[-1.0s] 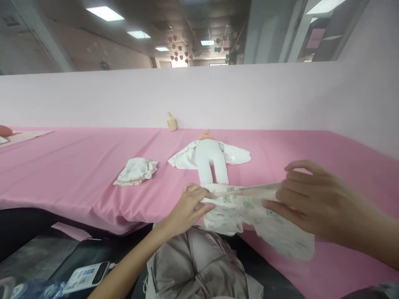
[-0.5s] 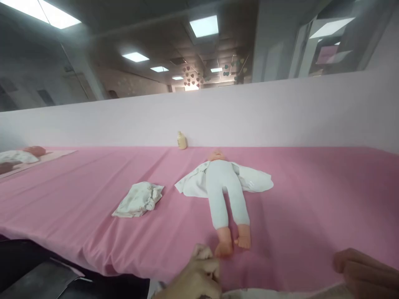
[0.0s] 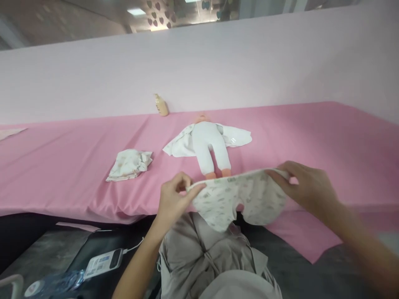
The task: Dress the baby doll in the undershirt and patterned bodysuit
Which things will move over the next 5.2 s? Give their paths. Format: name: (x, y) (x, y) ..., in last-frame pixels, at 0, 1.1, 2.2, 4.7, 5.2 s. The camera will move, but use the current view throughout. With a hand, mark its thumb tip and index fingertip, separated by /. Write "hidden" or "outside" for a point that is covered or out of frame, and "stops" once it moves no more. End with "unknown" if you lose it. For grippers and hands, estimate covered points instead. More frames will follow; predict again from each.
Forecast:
leaf-patterned baby pants: (240, 196) (248, 185) (200, 206) (147, 143) (147, 143)
left hand: (202, 184)/(188, 190) (243, 208)/(239, 192) (165, 224)/(188, 215) unknown
right hand: (270, 171)/(284, 177) (250, 167)/(250, 166) (201, 195)/(188, 197) unknown

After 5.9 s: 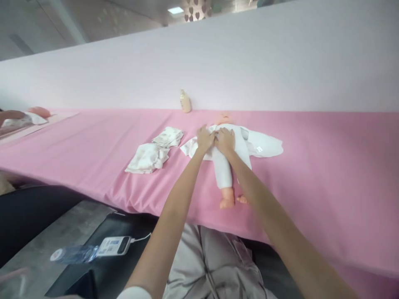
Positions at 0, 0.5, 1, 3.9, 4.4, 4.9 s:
baby doll with white body: (229, 149) (228, 149) (231, 148) (228, 145) (222, 136) (212, 135)
white patterned baby shirt: (252, 144) (252, 143) (248, 143) (254, 142) (261, 153) (269, 153)
left hand: (215, 130)/(208, 124) (200, 142)/(192, 140) (195, 144)/(196, 142) (224, 144)/(214, 134) (214, 140)/(206, 128) (203, 140)/(200, 129)
right hand: (215, 137)/(215, 134) (212, 139)/(212, 135) (204, 139)/(202, 131) (257, 143)/(265, 134) (283, 149)/(285, 144) (221, 134)/(217, 135)

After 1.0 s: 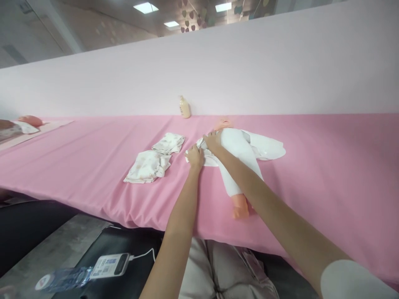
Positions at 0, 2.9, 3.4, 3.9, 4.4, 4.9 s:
baby doll with white body: (236, 152) (234, 149) (228, 140) (218, 139) (203, 137) (200, 134)
white patterned baby shirt: (256, 146) (259, 145) (266, 156) (278, 156) (278, 156) (233, 159)
left hand: (199, 149)/(199, 147) (231, 148)/(219, 138) (220, 144)/(211, 132) (209, 145)/(204, 133) (200, 149)/(192, 139) (209, 154)/(209, 148)
right hand: (208, 143)/(204, 136) (262, 146)/(268, 137) (289, 152)/(289, 146) (227, 137)/(222, 139) (207, 135)/(207, 134) (212, 138)/(214, 139)

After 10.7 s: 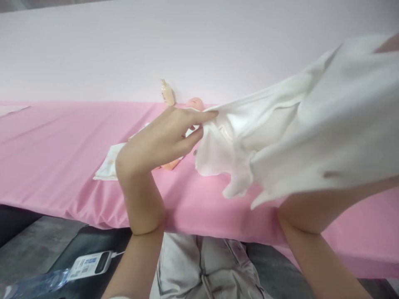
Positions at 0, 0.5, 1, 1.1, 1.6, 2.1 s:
white patterned baby shirt: (296, 137) (272, 168) (238, 213) (229, 205) (225, 194) (225, 190)

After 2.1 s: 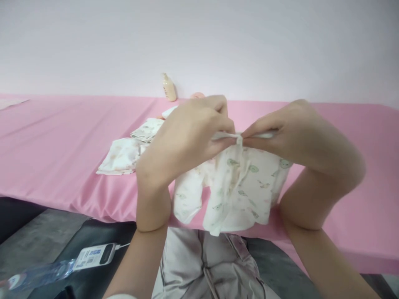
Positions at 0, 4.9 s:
white patterned baby shirt: (234, 187) (236, 128)
left hand: (234, 136)/(227, 142) (152, 88)/(166, 95)
right hand: (245, 138)/(243, 150) (243, 127)/(251, 121)

